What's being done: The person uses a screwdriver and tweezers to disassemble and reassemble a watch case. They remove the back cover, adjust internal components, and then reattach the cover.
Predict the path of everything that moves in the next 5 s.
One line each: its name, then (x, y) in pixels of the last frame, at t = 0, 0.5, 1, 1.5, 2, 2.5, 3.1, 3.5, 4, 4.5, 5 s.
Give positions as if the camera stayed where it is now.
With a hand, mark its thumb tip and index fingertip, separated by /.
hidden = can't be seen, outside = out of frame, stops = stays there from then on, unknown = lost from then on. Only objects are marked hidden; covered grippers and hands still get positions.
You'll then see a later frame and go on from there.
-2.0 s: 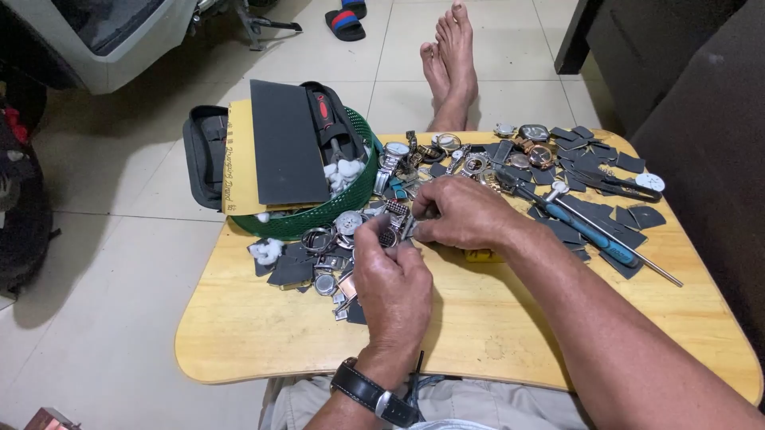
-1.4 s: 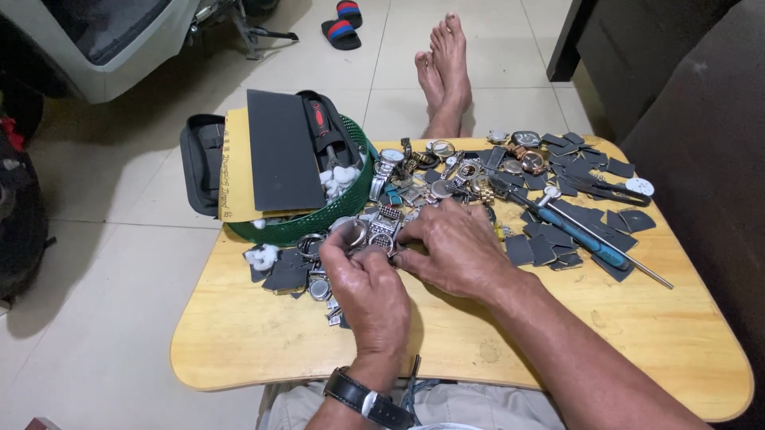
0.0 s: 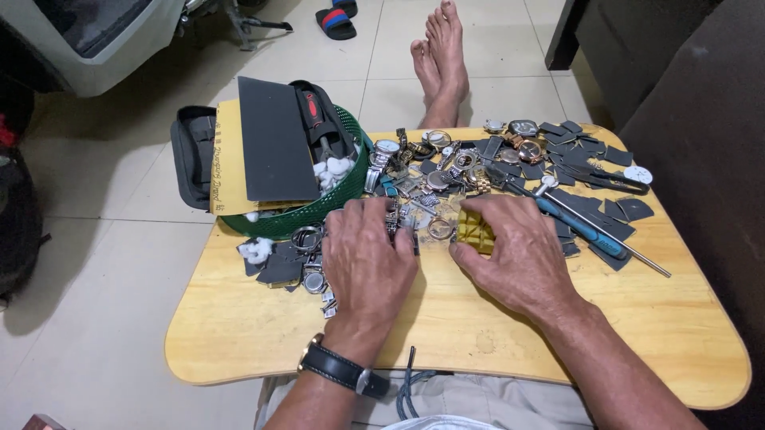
left hand: (401, 232)/(390, 204) (365, 211)/(368, 194) (373, 242)/(363, 231) (385, 232)/(376, 213) (365, 204)/(363, 203) (446, 282)/(438, 252) (431, 268)/(418, 246) (423, 274)/(416, 242) (482, 258)/(468, 189) (476, 247)/(455, 212) (477, 250)/(452, 204)
right hand: (454, 246)/(464, 203) (456, 247)/(464, 205) (453, 249)/(461, 207) (445, 255)/(455, 214) (432, 239)/(429, 225) (478, 225)/(471, 215) (476, 224)/(470, 219) (492, 225)/(482, 211) (554, 217)/(544, 198) (554, 192)/(559, 180) (527, 186)/(525, 169)

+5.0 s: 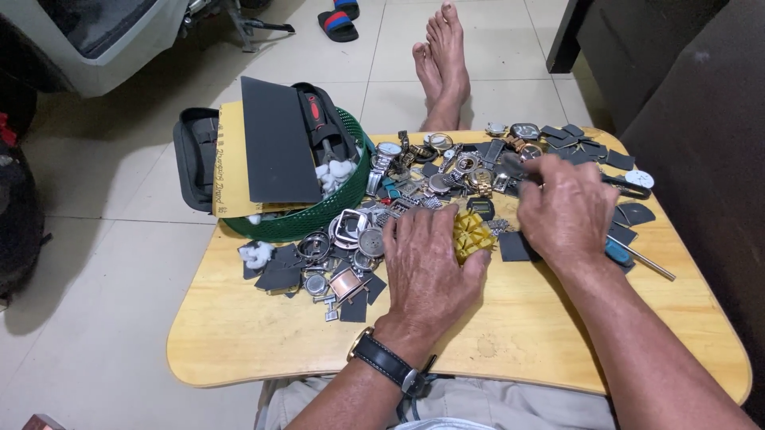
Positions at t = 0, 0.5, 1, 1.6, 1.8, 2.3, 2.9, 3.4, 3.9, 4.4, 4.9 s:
yellow plastic watch band holder block: (471, 234) (470, 235) (467, 238) (464, 231) (461, 231) (470, 239) (482, 249) (470, 235) (466, 246) (459, 234) (469, 229)
small metal wristwatch with thin band: hidden hidden hidden (464, 153) (474, 148) (461, 213) (467, 221) (438, 208) (447, 206) (485, 231) (474, 256)
left hand: (479, 254)/(455, 209) (481, 257)/(454, 210) (490, 263)/(448, 211) (487, 251)/(445, 206) (472, 223)/(439, 194) (460, 224)/(459, 213) (467, 231)/(462, 221) (426, 217)/(422, 195) (442, 217)/(442, 203) (468, 221)/(449, 209) (458, 222)/(455, 218)
right hand: (530, 190)/(528, 174) (491, 172)/(487, 165) (430, 195)/(431, 174) (448, 156)/(448, 145) (475, 134)/(477, 111) (465, 215)/(458, 183) (491, 231)/(492, 219) (472, 247)/(483, 224) (481, 234)/(479, 185) (491, 245)/(498, 230) (464, 265)/(475, 258)

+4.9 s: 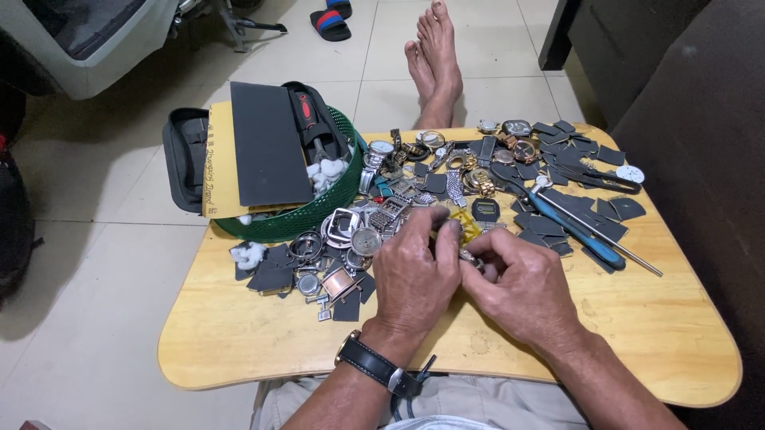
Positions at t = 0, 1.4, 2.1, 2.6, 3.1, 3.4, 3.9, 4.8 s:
yellow plastic watch band holder block: (461, 227) (464, 224) (458, 230) (449, 229) (446, 228) (447, 233) stops
small metal wristwatch with thin band: (466, 254) (459, 212) (457, 219) (445, 224) stops
left hand: (450, 221)/(447, 216) (443, 205)/(451, 196) (442, 224)/(449, 220) (424, 230)/(432, 224) (426, 233)/(428, 232) (430, 237)/(430, 233) (430, 238)/(432, 234) (430, 237)/(439, 229)
right hand: (457, 264)/(468, 256) (472, 245)/(475, 219) (477, 237)/(464, 219) (470, 237)/(460, 217) (471, 236)/(462, 218) (472, 235)/(466, 213) (473, 234)/(454, 223) (479, 229)/(465, 221)

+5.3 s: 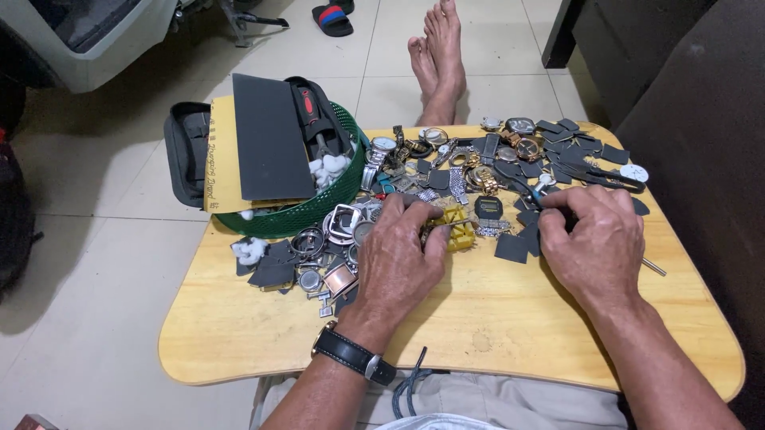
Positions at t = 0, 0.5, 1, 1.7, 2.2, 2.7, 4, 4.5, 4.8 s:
small watchmaker's hammer with steel handle: (601, 226) (600, 227) (602, 229) (609, 216) (607, 215) (605, 197) (547, 256) stops
thin steel pin punch: hidden hidden hidden hidden (420, 153) (438, 179) (431, 203) stops
teal-handled pliers: (556, 211) (556, 211) (556, 211) (569, 229) (565, 230) (565, 228) (516, 236) stops
left hand: (439, 229)/(436, 220) (461, 239)/(445, 221) (459, 255)/(444, 203) (417, 211)/(426, 206) (415, 165)/(416, 161) (443, 192)/(443, 182) (441, 205)/(444, 205) stops
right hand: (554, 214)/(548, 205) (552, 214)/(564, 201) (568, 211)/(572, 205) (567, 209)/(565, 215) (563, 204)/(562, 217) (575, 189)/(580, 186) (510, 218)/(507, 213) stops

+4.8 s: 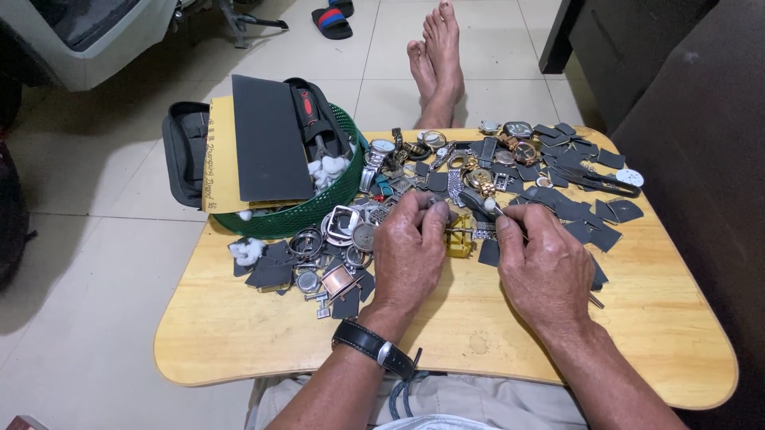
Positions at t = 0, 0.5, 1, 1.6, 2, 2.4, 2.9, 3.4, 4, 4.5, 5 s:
small watchmaker's hammer with steel handle: (544, 254) (544, 254) (545, 255) (545, 255) (531, 257) (526, 253) (525, 253) (525, 254) (525, 254) (532, 241) (535, 244)
thin steel pin punch: (430, 201) (429, 201) (432, 201) (432, 202) (434, 198) (430, 202) (429, 202) (428, 202) (447, 204) (461, 212) (466, 213)
left hand: (440, 207)/(446, 206) (439, 205)/(445, 208) (440, 205)/(446, 207) (441, 206)/(446, 206) (441, 202)/(443, 200) (437, 206)/(439, 203) (438, 207)/(435, 199) (437, 206)/(436, 200) (449, 211)/(448, 201) (461, 220)/(459, 208) (464, 221)/(465, 211)
right hand: (507, 218)/(504, 214) (506, 218)/(503, 214) (507, 219)/(505, 215) (506, 220)/(506, 217) (485, 233)/(483, 232) (476, 230)/(477, 238) (481, 229)/(475, 236) (480, 229)/(475, 236) (481, 227)/(476, 236) (499, 202)/(496, 199) (502, 204)/(499, 206)

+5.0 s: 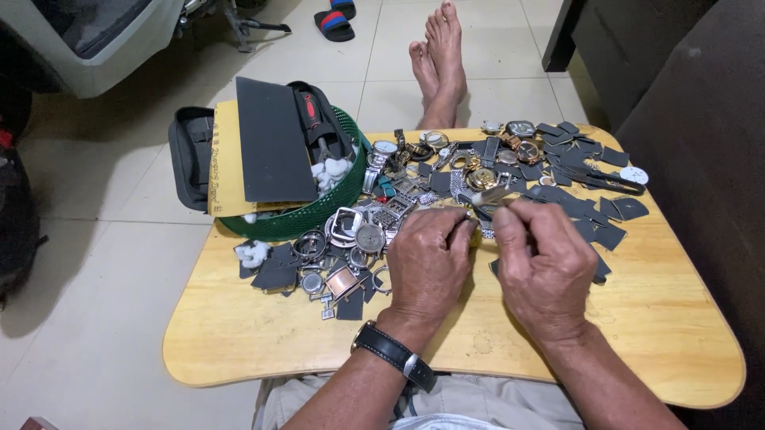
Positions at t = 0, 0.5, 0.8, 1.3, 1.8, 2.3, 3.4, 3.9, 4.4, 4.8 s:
small watchmaker's hammer with steel handle: (539, 244) (543, 250) (544, 251) (545, 251) (545, 251) (544, 252) (549, 239) (555, 241) (543, 250) (548, 246)
thin steel pin punch: (470, 214) (452, 201) (457, 204) (460, 206) (457, 204) (461, 207) (478, 209) (477, 209) (477, 211) (462, 206)
left hand: (468, 221)/(469, 212) (452, 208)/(450, 202) (459, 211)/(457, 206) (461, 215)/(462, 211) (455, 209)/(456, 205) (460, 212)/(461, 208) (476, 219)/(477, 205) (474, 219)/(475, 206) (475, 220)/(476, 206) (459, 216)/(461, 206)
right hand: (506, 205)/(503, 207) (511, 207)/(508, 207) (504, 219)/(502, 218) (506, 220)/(502, 219) (506, 218)/(503, 218) (508, 218)/(502, 218) (515, 201)/(513, 197) (521, 213)/(514, 197) (511, 221)/(501, 208) (520, 215)/(510, 205)

